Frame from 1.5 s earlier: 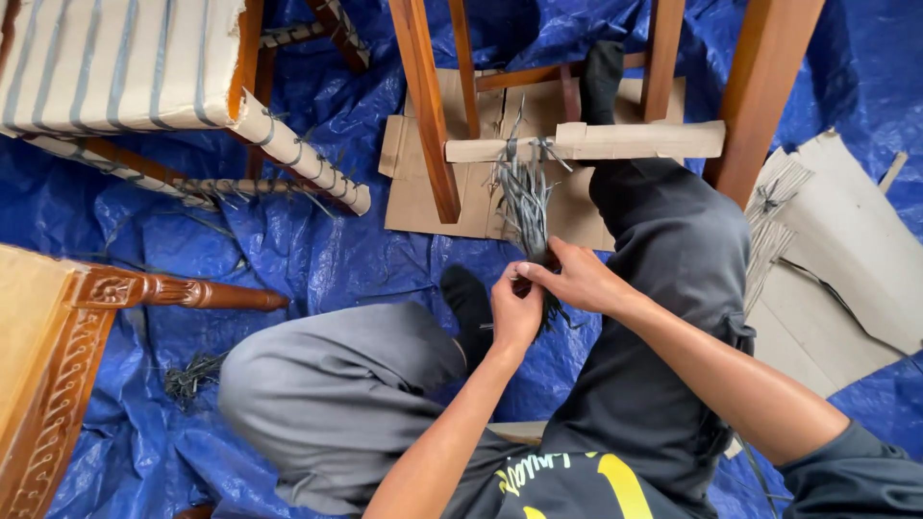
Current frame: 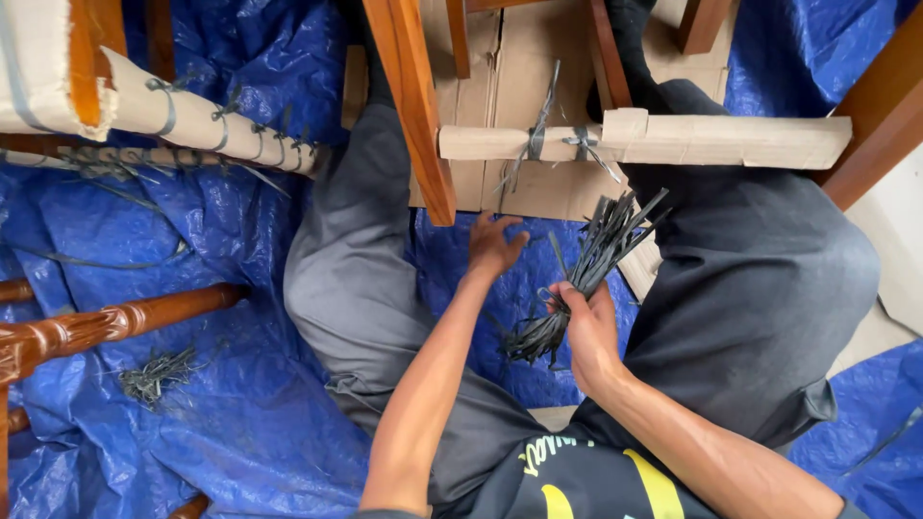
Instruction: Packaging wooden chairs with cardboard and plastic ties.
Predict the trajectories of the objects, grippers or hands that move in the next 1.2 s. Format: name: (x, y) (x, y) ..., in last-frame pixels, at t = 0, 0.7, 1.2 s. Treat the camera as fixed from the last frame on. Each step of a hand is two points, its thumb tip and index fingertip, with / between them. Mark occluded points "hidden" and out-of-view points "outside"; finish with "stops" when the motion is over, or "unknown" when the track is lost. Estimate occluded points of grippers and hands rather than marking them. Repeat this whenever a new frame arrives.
bundle of gray plastic ties: (584, 281) (561, 274) (561, 274)
left hand: (525, 236)/(516, 220) (498, 246)/(494, 230) (520, 229)/(505, 216)
right hand: (566, 286)/(565, 282) (561, 299)/(564, 260) (557, 326)/(552, 300)

